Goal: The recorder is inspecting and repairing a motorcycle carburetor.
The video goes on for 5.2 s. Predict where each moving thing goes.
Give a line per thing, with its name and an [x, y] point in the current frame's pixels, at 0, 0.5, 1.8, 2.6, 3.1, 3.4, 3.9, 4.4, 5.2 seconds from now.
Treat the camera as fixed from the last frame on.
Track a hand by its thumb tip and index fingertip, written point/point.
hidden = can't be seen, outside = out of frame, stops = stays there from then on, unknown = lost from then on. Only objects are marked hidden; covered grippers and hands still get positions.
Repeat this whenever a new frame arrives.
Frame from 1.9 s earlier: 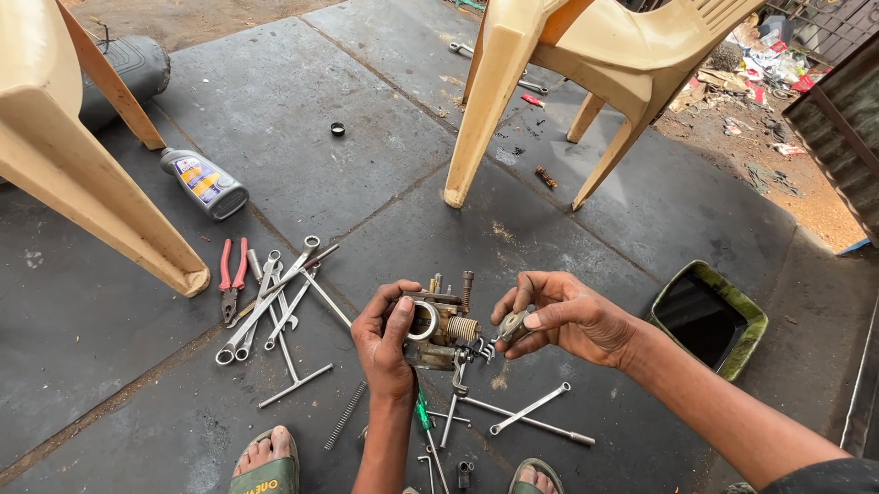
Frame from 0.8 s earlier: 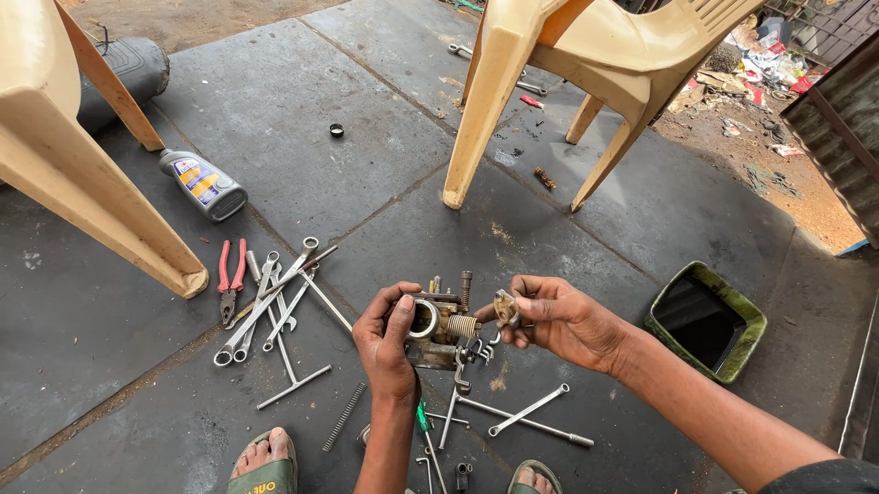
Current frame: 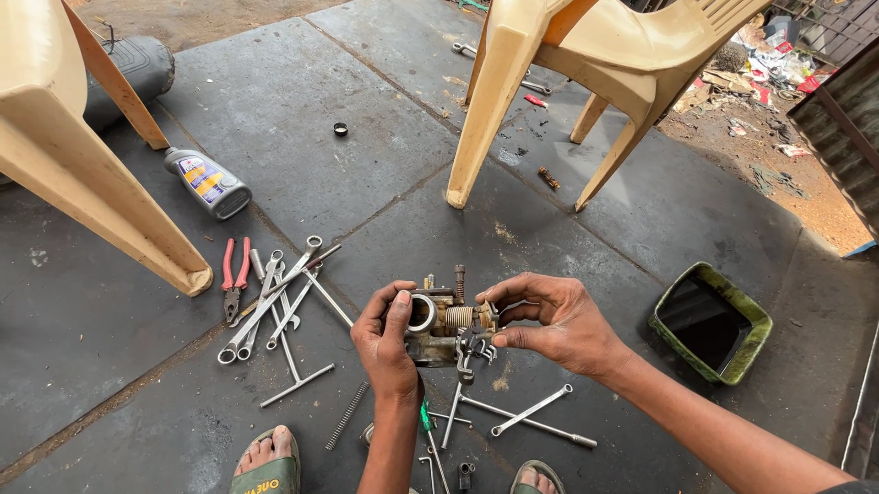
right hand: [496, 347]/[486, 302] [493, 342]/[486, 303] [500, 335]/[490, 303] [496, 339]/[486, 305] [495, 335]/[487, 296] [498, 332]/[490, 294] [496, 333]/[489, 299] [495, 331]/[486, 295] [490, 328]/[478, 301]

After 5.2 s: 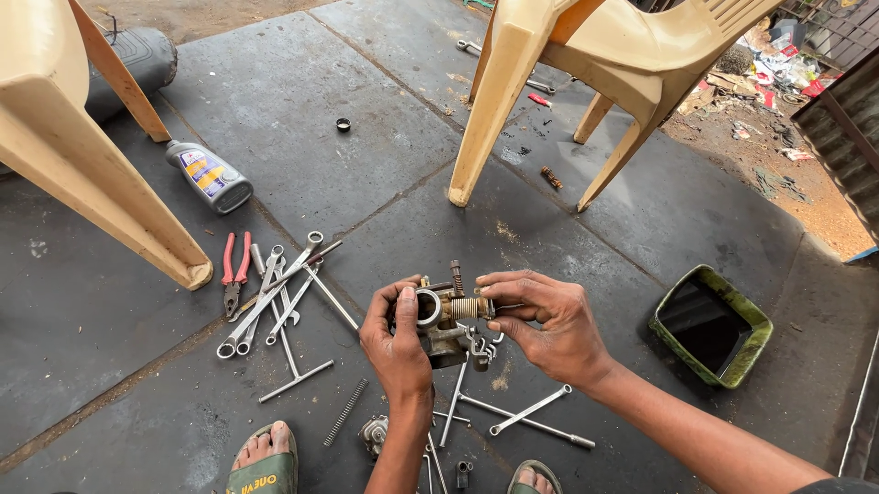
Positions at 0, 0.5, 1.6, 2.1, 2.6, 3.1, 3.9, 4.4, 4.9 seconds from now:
round metal throttle lever: [488, 306] [480, 303] [481, 304] [482, 302] [487, 303] [484, 302] [480, 297] [473, 316] [467, 318]
right hand: [492, 325]/[481, 298] [486, 320]/[474, 297] [490, 320]/[480, 293] [495, 318]/[481, 291] [501, 313]/[483, 294] [494, 316]/[484, 284] [492, 300]/[485, 295] [483, 330]/[471, 298] [481, 334]/[463, 310]

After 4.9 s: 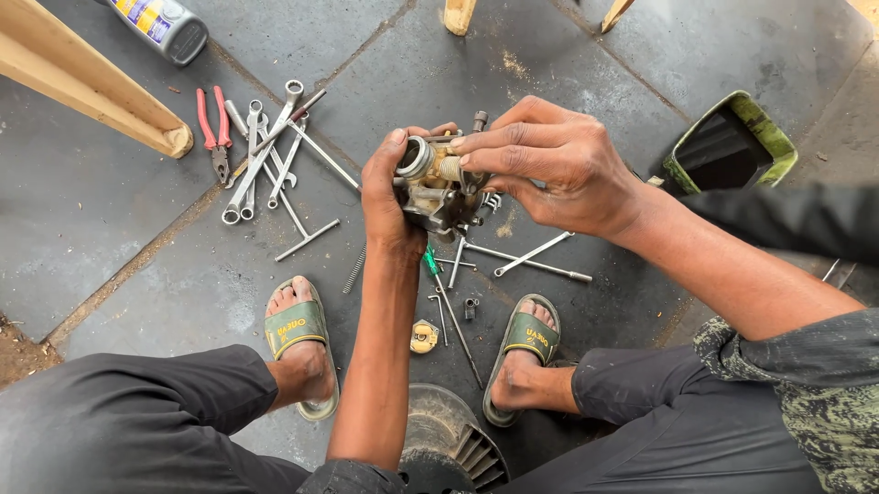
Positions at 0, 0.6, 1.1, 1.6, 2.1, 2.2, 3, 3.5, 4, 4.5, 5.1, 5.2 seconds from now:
metal carburetor body: [438, 184] [447, 180] [455, 175] [471, 162] [469, 164] [466, 166] [457, 163] stops
round metal throttle lever: [471, 173] [491, 147] [496, 146] [509, 141] [509, 145] [512, 149] [502, 151] [499, 148] stops
left hand: [395, 133]/[431, 135] [408, 129]/[440, 137] [410, 128]/[439, 125] [431, 127]/[445, 111] [423, 126]/[444, 109] [423, 129]/[448, 115] [424, 145]/[443, 120] [421, 147]/[439, 119] [426, 155]/[436, 128] [414, 163]/[427, 128] [420, 154]/[430, 126] [418, 154]/[428, 124]
right hand: [487, 190]/[466, 165] [502, 160]/[480, 121] [502, 167]/[491, 119] [518, 153]/[502, 121] [514, 169]/[502, 121] [518, 169]/[505, 125] [509, 171]/[498, 131] [508, 169]/[490, 125] [503, 173]/[496, 129] [492, 182]/[488, 133] stops

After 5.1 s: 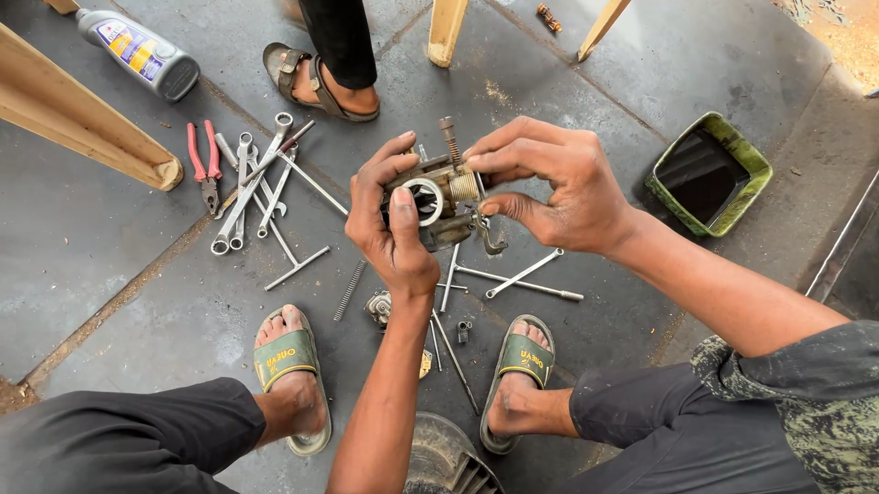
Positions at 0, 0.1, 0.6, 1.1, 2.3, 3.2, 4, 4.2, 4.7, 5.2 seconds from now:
metal carburetor body: [438, 200] [436, 200] [435, 200] [435, 201] [426, 207] [429, 211] [420, 198] [432, 177] [422, 197] [399, 194]
round metal throttle lever: [478, 182] [476, 182] [477, 181] [478, 181] [482, 192] [490, 205] [487, 210] [497, 197] [479, 201] [478, 200]
left hand: [405, 189]/[415, 162] [403, 189]/[412, 160] [400, 190]/[413, 161] [401, 191]/[413, 162] [407, 210]/[408, 173] [418, 229]/[412, 188] [359, 227]/[399, 128] [350, 171]/[402, 108] [385, 171]/[392, 148] [391, 195]/[362, 144]
right hand: [481, 209]/[473, 165] [482, 213]/[473, 171] [478, 208]/[469, 153] [483, 213]/[469, 156] [487, 208]/[478, 169] [495, 222]/[488, 186] [490, 243]/[484, 185] [501, 226]/[491, 176] [484, 223]/[474, 173] [484, 223]/[475, 179]

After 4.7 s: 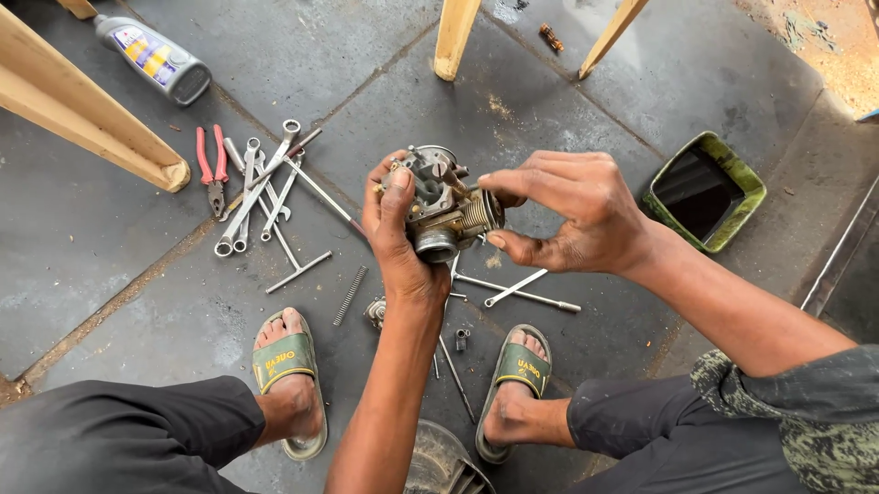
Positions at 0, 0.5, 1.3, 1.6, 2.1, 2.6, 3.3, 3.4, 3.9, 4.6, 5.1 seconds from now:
metal carburetor body: [435, 203] [415, 200] [407, 200] [406, 202] [407, 202] [440, 212] stops
left hand: [401, 176]/[407, 154] [409, 200]/[379, 150] [392, 220]/[367, 150] [398, 233]/[365, 154] [393, 220]/[370, 153] [412, 162]/[419, 165] [411, 167]/[421, 171] [408, 167]/[418, 169] [411, 161]/[422, 166] [406, 162]/[425, 172] [406, 164]/[439, 173]
right hand: [496, 230]/[489, 181] [496, 231]/[489, 187] [480, 241]/[476, 188] [478, 242]/[476, 191] [476, 240]/[475, 193] [483, 223]/[491, 204] [488, 233]/[486, 200] [493, 250]/[483, 196] [491, 224]/[490, 186] [497, 226]/[490, 175] [484, 236]/[488, 191]

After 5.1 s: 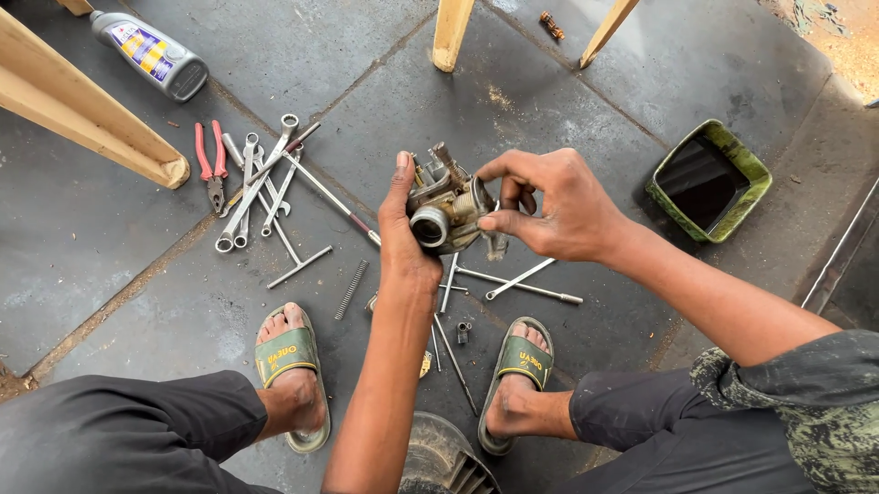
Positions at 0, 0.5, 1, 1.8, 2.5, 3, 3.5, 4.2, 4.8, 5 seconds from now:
metal carburetor body: [439, 203] [432, 200] [438, 201] [435, 207] [425, 217] [425, 218] [435, 227] [451, 180] [444, 196] [446, 201]
round metal throttle lever: [481, 196] [473, 190] [484, 215] [490, 218] [488, 228] [478, 241] [409, 277] [489, 179] [495, 182] [496, 184]
left hand: [401, 157]/[435, 166] [382, 158]/[422, 162] [404, 162]/[410, 155] [405, 207]/[408, 147] [406, 229]/[402, 167] [366, 213]/[392, 148] [408, 191]/[447, 161] [400, 172]/[437, 128] [452, 181]/[426, 137] [446, 169]/[435, 146]
right hand: [480, 229]/[484, 184] [481, 222]/[495, 179] [484, 243]/[483, 199] [496, 267]/[497, 221] [488, 279]/[495, 244] [479, 285]/[494, 230] [456, 347]/[457, 250] [475, 228]/[494, 164] [487, 220]/[476, 161] [500, 215]/[483, 161]

